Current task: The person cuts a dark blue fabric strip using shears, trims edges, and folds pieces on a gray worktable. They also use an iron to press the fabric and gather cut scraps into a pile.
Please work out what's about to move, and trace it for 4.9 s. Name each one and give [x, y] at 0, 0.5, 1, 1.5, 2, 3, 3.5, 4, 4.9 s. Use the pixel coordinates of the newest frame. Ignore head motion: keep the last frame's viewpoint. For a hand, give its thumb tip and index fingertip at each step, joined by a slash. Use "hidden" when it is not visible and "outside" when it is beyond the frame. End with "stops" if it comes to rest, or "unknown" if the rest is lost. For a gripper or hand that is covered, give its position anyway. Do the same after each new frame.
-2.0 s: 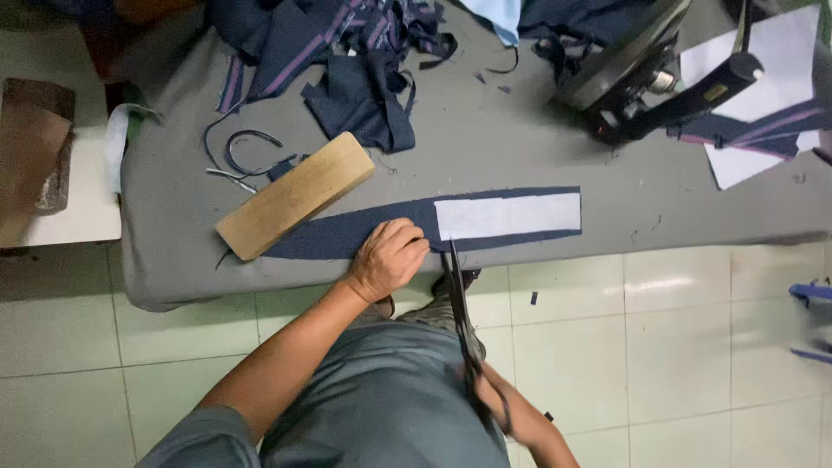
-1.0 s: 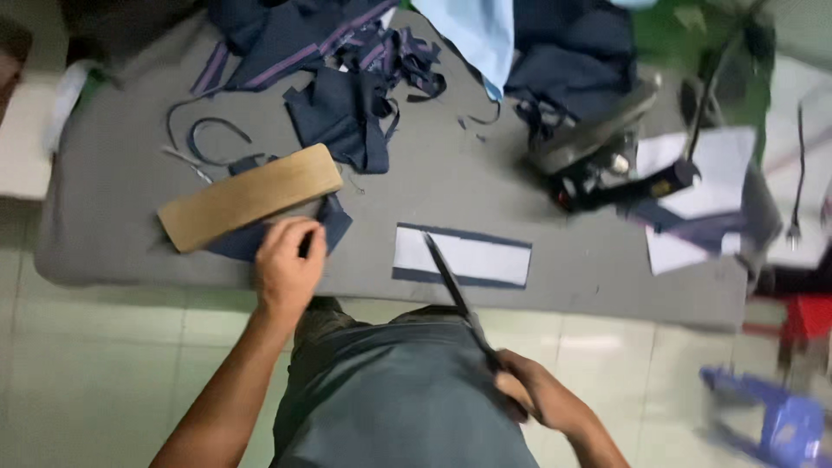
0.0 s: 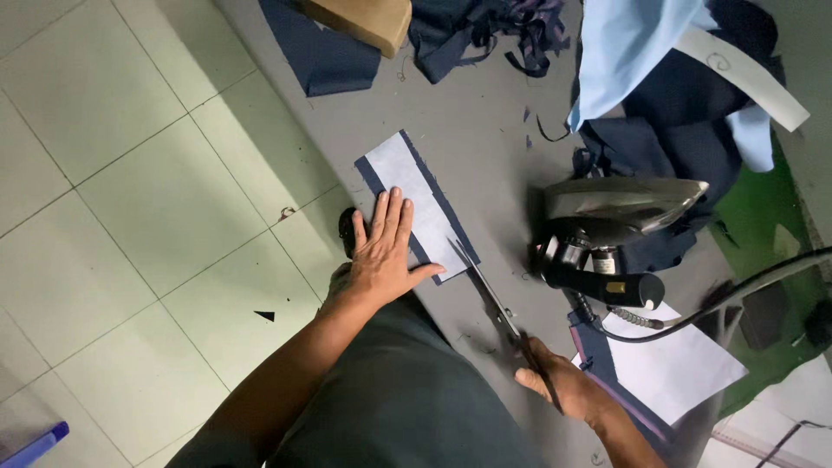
large metal tailor's shears: [502, 316] [499, 313] [492, 298] [477, 277] [463, 256] [466, 201] [496, 299] [489, 271] [493, 277]
white-faced fabric piece: [419, 205] [417, 204] [415, 205] [414, 206] [412, 207] [409, 207] [421, 225] [418, 217] [420, 217]
thin blue-and-white fabric trimming: hidden hidden hidden hidden hidden [423, 168] [447, 186] [458, 18] [458, 18]
left hand: [443, 269]/[407, 200] [443, 268]/[405, 199] [443, 268]/[406, 199] [441, 269]/[406, 199] [442, 268]/[406, 200] [434, 253]/[409, 200] [423, 133]/[434, 137] [387, 178]/[373, 171] [391, 289]/[388, 243]
right hand: [516, 371]/[514, 351] [511, 368]/[515, 340] [500, 350]/[495, 331] [486, 331]/[499, 301] [461, 298]/[469, 274] [458, 235]/[457, 255] [487, 348]/[498, 343] [479, 321]/[483, 316] [499, 321]/[498, 346]

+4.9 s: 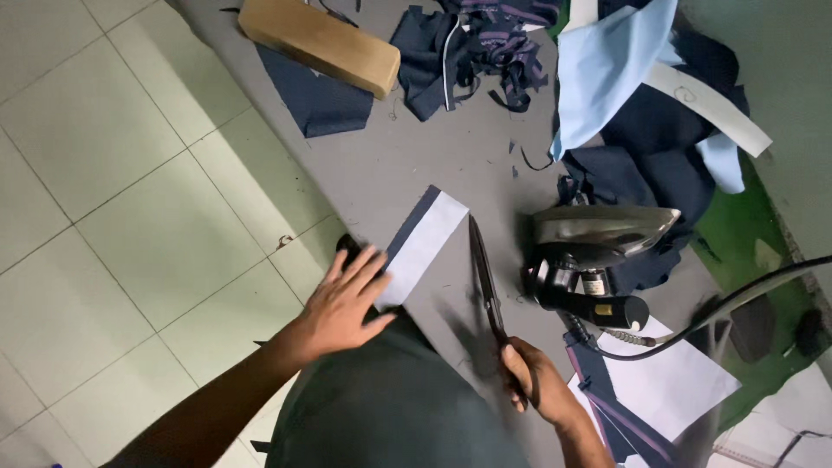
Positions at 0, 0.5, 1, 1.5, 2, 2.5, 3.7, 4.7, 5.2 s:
large metal tailor's shears: [493, 303] [480, 280] [471, 290] [444, 318] [382, 301] [394, 284] [471, 296] [471, 303] [460, 281]
white-faced fabric piece: [420, 247] [430, 230] [410, 255] [385, 197] [380, 196] [379, 196] [375, 190] [386, 211] [386, 212]
left hand: [394, 318]/[390, 273] [435, 279]/[431, 231] [389, 310]/[386, 284] [338, 167]/[339, 135] [380, 271]/[411, 221] [376, 272]/[409, 228] [378, 276]/[409, 229] [413, 262]/[374, 197] [413, 263]/[372, 198]
right hand: [501, 346]/[500, 370] [478, 327]/[476, 327] [479, 339]/[479, 347] [429, 367]/[422, 375] [343, 347]/[338, 350] [351, 322]/[353, 317] [489, 350]/[483, 341] [495, 353]/[488, 346] [484, 331]/[486, 329]

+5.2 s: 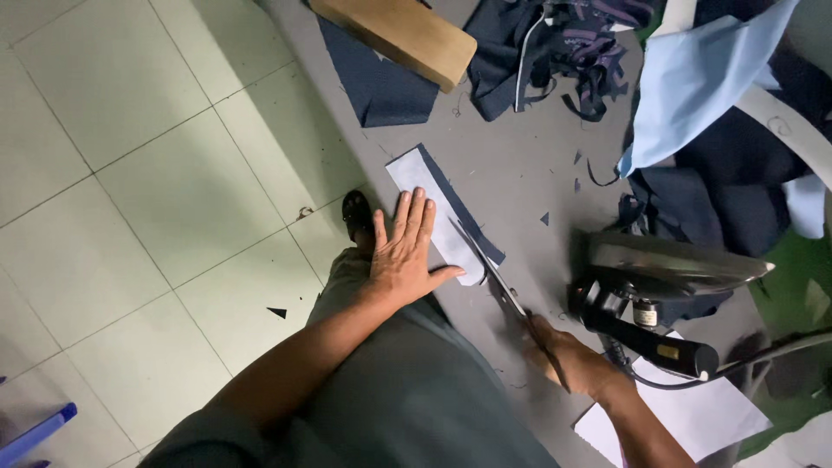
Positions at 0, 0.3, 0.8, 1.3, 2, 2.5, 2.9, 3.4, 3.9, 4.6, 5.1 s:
large metal tailor's shears: [508, 294] [509, 296] [491, 270] [477, 250] [515, 212] [544, 224] [544, 224] [544, 224] [543, 215] [547, 326] [561, 338]
white-faced fabric piece: [439, 214] [440, 215] [439, 216] [440, 217] [439, 220] [486, 295] [555, 411] [627, 434] stops
curved blue-and-white fabric trimming: hidden hidden hidden hidden [460, 201] [460, 201] [476, 215] [486, 222] [453, 146] [460, 119] [561, 169]
left hand: [463, 271]/[430, 200] [464, 270]/[431, 199] [464, 271]/[429, 199] [460, 275]/[429, 203] [429, 211]/[417, 178] [491, 310]/[508, 295] [468, 263]/[491, 234] [465, 222]/[471, 218] [434, 131]/[450, 112] [414, 112]/[423, 114] [466, 164]/[476, 165]
right hand: [528, 348]/[528, 344] [529, 348]/[517, 342] [509, 319]/[505, 317] [488, 321]/[497, 305] [503, 259]/[526, 257] [500, 332]/[543, 281] [582, 418]/[581, 417] outside [507, 222]/[550, 211] [534, 325]/[552, 313] [601, 308]/[641, 326]

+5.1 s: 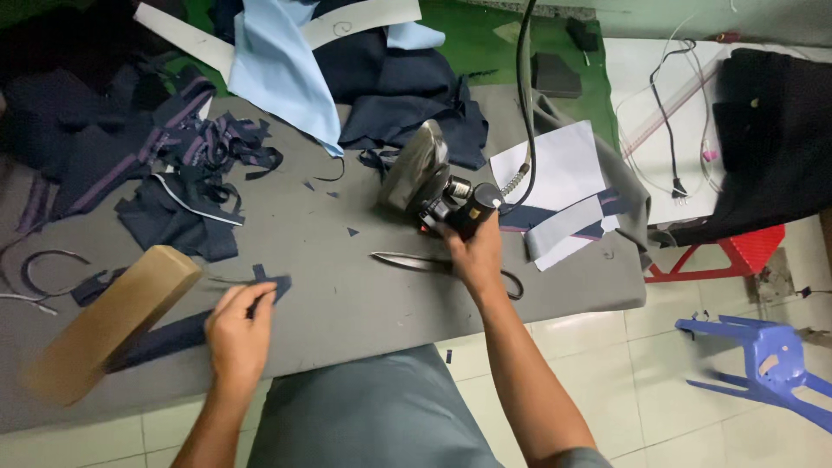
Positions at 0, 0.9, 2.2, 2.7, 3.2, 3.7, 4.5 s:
large metal tailor's shears: [452, 266] [429, 268] [294, 370] [294, 370] [294, 370] [401, 272] [217, 413]
dark blue fabric strip: [175, 338] [175, 338] [240, 251] [218, 232] [312, 307] [325, 303] [314, 304]
wooden block: [113, 325] [116, 313] [4, 335] stops
curved blue-and-white fabric trimming: [264, 286] [306, 204] stops
steam iron with black handle: [435, 185] [445, 161] stops
left hand: [268, 294]/[273, 285] [152, 319]/[103, 276] [117, 280]/[132, 267] [108, 278]/[116, 270] [193, 346]/[205, 330] [291, 342]/[285, 318] [274, 337]/[273, 323]
right hand: [440, 225]/[467, 199] [441, 271]/[439, 251] [348, 250]/[351, 242] [313, 232]/[320, 194] [425, 280]/[433, 265] [487, 298]/[479, 249] [297, 425]/[299, 430]

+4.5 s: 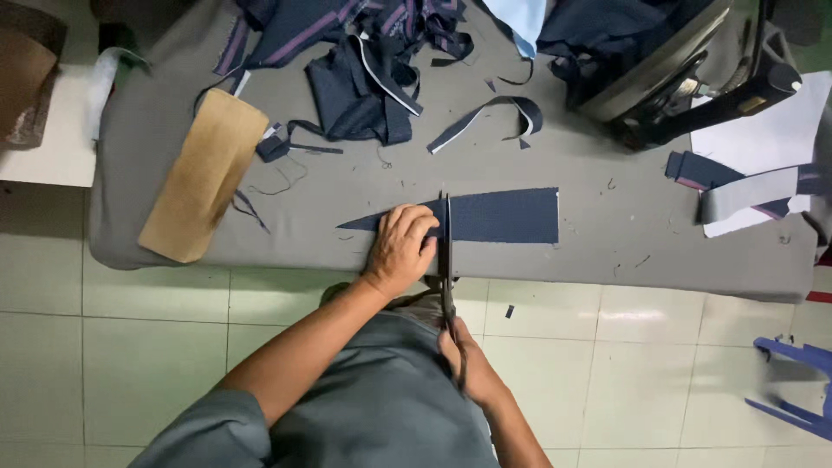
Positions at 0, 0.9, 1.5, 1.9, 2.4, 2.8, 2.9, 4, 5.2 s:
large metal tailor's shears: [447, 289] [519, 294] [615, 186] [618, 187] [618, 187] [618, 187] [618, 187] [618, 187] hidden
dark blue fabric strip: [481, 216] [500, 214] [514, 224] [515, 204] [486, 206] [488, 229] [487, 228] [492, 220] [498, 220]
left hand: [430, 240]/[435, 225] [417, 180]/[411, 187] [467, 232]/[460, 221] [514, 227]/[492, 190] [491, 267]/[496, 261] [482, 256]/[477, 250] [477, 244]/[468, 236] [496, 245]/[487, 213] [496, 248]/[487, 212]
right hand: [442, 329]/[435, 334] [504, 342]/[515, 333] [621, 233]/[624, 198] [522, 211]/[520, 195] [522, 230]/[513, 229] [512, 260]/[517, 252] [506, 247]/[517, 240] [511, 227]/[524, 223] unknown

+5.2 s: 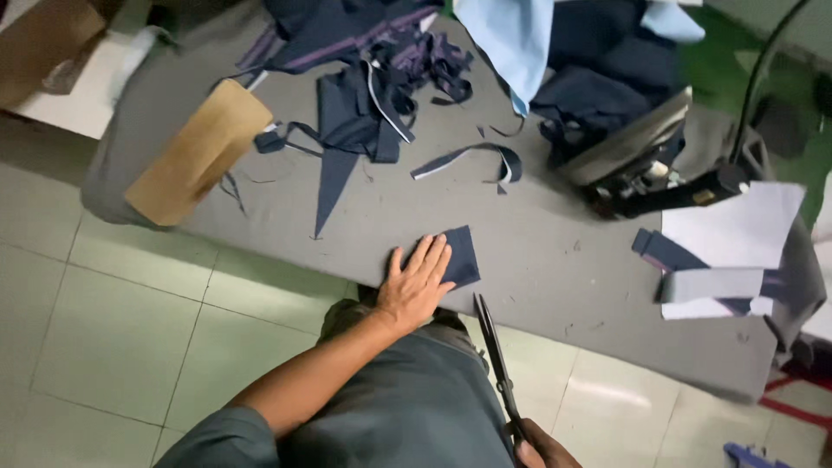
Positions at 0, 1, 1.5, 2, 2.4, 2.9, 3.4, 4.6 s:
large metal tailor's shears: hidden [480, 349] [478, 341] [476, 328] [472, 309] [512, 277] [551, 238] [550, 237]
dark blue fabric strip: [458, 257] [455, 257] [454, 255] [453, 255] [452, 257] [450, 262] [446, 271] [422, 252]
left hand: [452, 284]/[449, 248] [451, 285]/[445, 246] [451, 284]/[445, 246] [451, 285]/[446, 246] [451, 284]/[446, 246] [450, 272]/[447, 245] [432, 247]/[439, 246] [418, 267]/[413, 270]

